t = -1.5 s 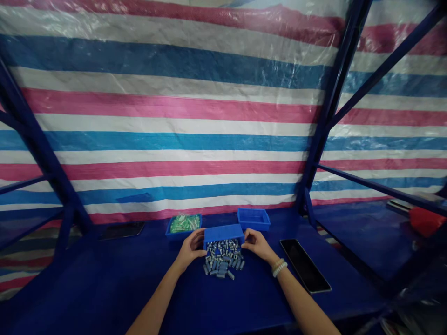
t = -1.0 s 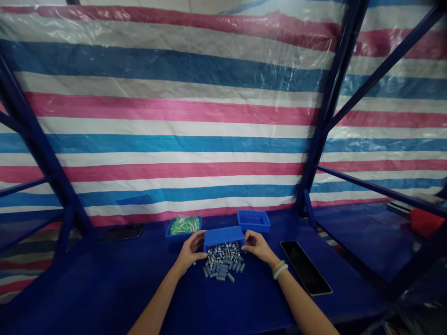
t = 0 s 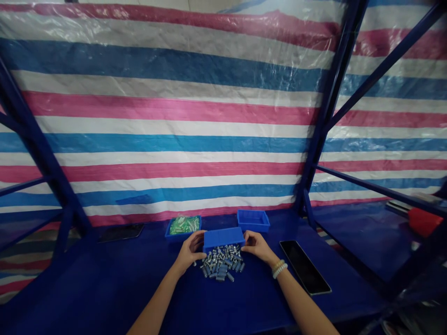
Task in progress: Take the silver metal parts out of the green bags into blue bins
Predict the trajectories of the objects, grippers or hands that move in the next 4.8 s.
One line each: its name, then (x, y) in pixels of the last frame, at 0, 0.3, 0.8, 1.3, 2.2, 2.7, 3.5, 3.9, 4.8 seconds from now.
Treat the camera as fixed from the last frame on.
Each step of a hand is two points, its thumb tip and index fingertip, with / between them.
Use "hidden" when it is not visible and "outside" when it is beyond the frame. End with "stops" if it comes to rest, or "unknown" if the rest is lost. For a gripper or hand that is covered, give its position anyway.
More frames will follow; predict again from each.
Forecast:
blue plastic bin: (223, 237) (224, 237) (224, 238) (224, 238) (224, 238) (224, 238) (220, 223) (221, 214) (222, 217)
left hand: (207, 256)/(205, 233) (207, 256)/(205, 233) (207, 255)/(205, 233) (207, 254)/(205, 233) (208, 252)/(205, 232) (208, 251)/(205, 231) (202, 237)/(200, 224) stops
right hand: (240, 250)/(247, 244) (240, 250)/(248, 244) (240, 249)/(248, 244) (240, 247)/(247, 244) (241, 246)/(247, 242) (240, 244)/(248, 241) (237, 216)/(236, 214) (231, 204)/(234, 204) (235, 210)/(237, 208)

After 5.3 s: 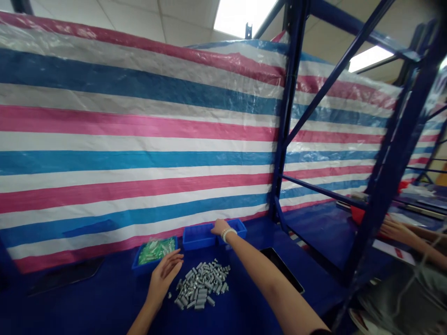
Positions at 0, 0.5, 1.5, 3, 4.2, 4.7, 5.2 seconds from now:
blue plastic bin: (155, 257) (155, 257) (155, 257) (155, 257) (155, 278) (169, 274) (177, 272)
pile of silver metal parts: (202, 284) (202, 284) (202, 284) (212, 287) (217, 286) stops
bunch of green plastic bags: (156, 250) (156, 250) (156, 250) (156, 250) (153, 268) (186, 279) (192, 284)
left hand: (182, 262)/(180, 251) (190, 259)/(193, 252) (199, 248)/(209, 244) (162, 260)/(161, 254) (144, 285)/(132, 294) (174, 298)/(167, 307) (164, 305)/(167, 310)

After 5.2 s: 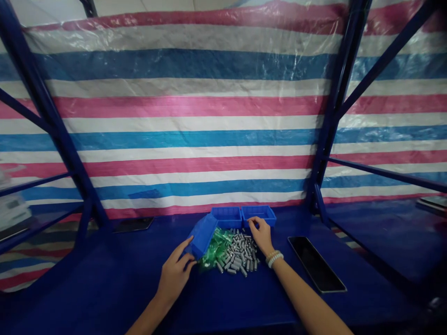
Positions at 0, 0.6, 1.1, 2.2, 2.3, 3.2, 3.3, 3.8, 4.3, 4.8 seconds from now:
blue plastic bin: (203, 235) (178, 207) (193, 215) stops
pile of silver metal parts: (239, 253) (239, 253) (239, 253) (239, 253) (239, 253) (236, 256) (235, 255) (238, 255) (230, 259) (232, 254)
bunch of green plastic bags: (215, 248) (203, 246) (203, 246) (203, 246) (203, 246) (211, 249) (213, 249) (222, 245) (215, 238) (218, 242)
left hand: (192, 258)/(194, 262) (172, 221)/(169, 222) (180, 211)/(180, 214) (207, 220)/(212, 215) (206, 219)/(210, 212) (206, 283)/(207, 237) (211, 284)/(211, 237) (224, 264)/(226, 237) (215, 244)/(213, 231) (223, 257)/(214, 227)
right hand: (251, 221)/(247, 223) (256, 219)/(252, 219) (261, 215)/(257, 216) (263, 223)/(253, 214) (263, 222)/(254, 212) (242, 285)/(235, 233) (241, 284)/(233, 235) (235, 275)/(226, 237) (239, 236)/(234, 238) (243, 224)/(236, 220)

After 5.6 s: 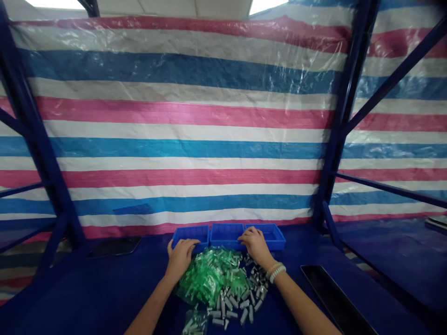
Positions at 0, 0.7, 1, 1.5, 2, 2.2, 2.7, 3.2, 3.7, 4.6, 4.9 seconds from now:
small silver metal part: hidden hidden hidden (250, 261) (234, 260) (233, 269) (240, 247) (268, 233) stops
small silver metal part: hidden hidden hidden hidden hidden hidden hidden hidden (254, 275) (234, 270) (237, 258)
left hand: (193, 246)/(201, 244) (195, 248)/(203, 245) (195, 246)/(204, 243) (209, 254)/(218, 249) (230, 270)/(232, 258) (236, 278)/(238, 272) (225, 271)/(230, 262) (219, 263)/(224, 258) (220, 265)/(226, 261) (232, 276)/(234, 270) (228, 279)/(235, 276)
right hand: (242, 241)/(236, 243) (268, 242)/(260, 237) (270, 240)/(259, 235) (254, 261)/(250, 261) (236, 264)/(235, 260) (231, 274)/(231, 271) (240, 254)/(238, 249) (262, 256)/(255, 254) (258, 280)/(255, 279) (232, 272)/(233, 269) (236, 263)/(238, 257)

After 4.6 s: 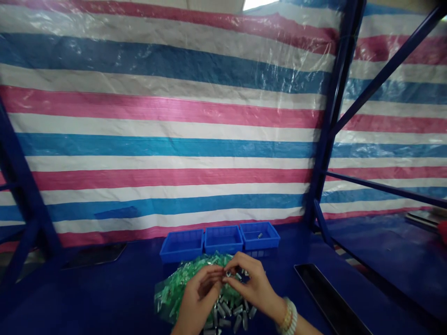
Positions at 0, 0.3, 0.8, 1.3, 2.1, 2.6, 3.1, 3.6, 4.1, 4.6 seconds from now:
small silver metal part: (226, 274) (230, 262) (255, 235) (258, 235) hidden hidden hidden hidden hidden hidden
small silver metal part: hidden hidden hidden (254, 268) (228, 266) (249, 229) hidden hidden hidden hidden
small silver metal part: hidden hidden hidden hidden hidden hidden hidden (255, 290) (229, 282) (233, 267)
left hand: (224, 282)/(226, 275) (220, 285)/(227, 282) (215, 276)/(223, 271) (214, 275)/(220, 267) (221, 281)/(223, 269) (216, 280)/(223, 265) (213, 273)/(217, 260) (211, 273)/(213, 258) (233, 290)/(235, 283) (222, 289)/(228, 276)
right hand: (225, 277)/(226, 274) (228, 267)/(231, 261) (255, 239)/(251, 235) (257, 269)/(253, 267) (225, 273)/(229, 267) (249, 234)/(246, 228) (261, 285)/(259, 285) (254, 288)/(251, 286) (226, 289)/(227, 283) (231, 273)/(232, 267)

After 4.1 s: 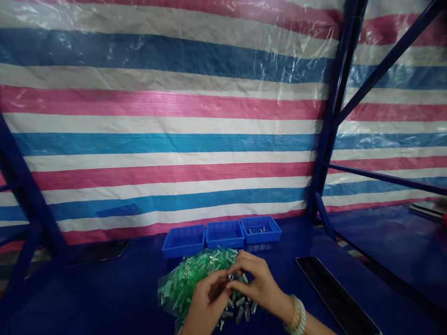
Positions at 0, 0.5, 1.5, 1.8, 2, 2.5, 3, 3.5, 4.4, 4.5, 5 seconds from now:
small silver metal part: (230, 276) (234, 262) hidden hidden hidden hidden hidden hidden hidden hidden hidden
small silver metal part: hidden hidden (246, 275) (248, 273) (246, 267) (232, 282) (238, 262) (256, 228) hidden hidden hidden
left hand: (235, 284)/(237, 277) (224, 283)/(230, 270) (214, 271)/(221, 260) (214, 271)/(221, 262) (215, 271)/(222, 261) (234, 288)/(238, 280) (224, 286)/(231, 275) (219, 276)/(225, 265) (226, 283)/(231, 264) (231, 289)/(235, 271) (226, 285)/(231, 271)
right hand: (228, 283)/(229, 278) (232, 267)/(233, 261) (249, 277)/(248, 276) (254, 275)/(252, 276) (250, 272)/(248, 271) (231, 284)/(231, 280) (235, 267)/(236, 260) (257, 231)/(253, 226) (240, 269)/(235, 265) (237, 275)/(233, 271) (233, 272)/(236, 265)

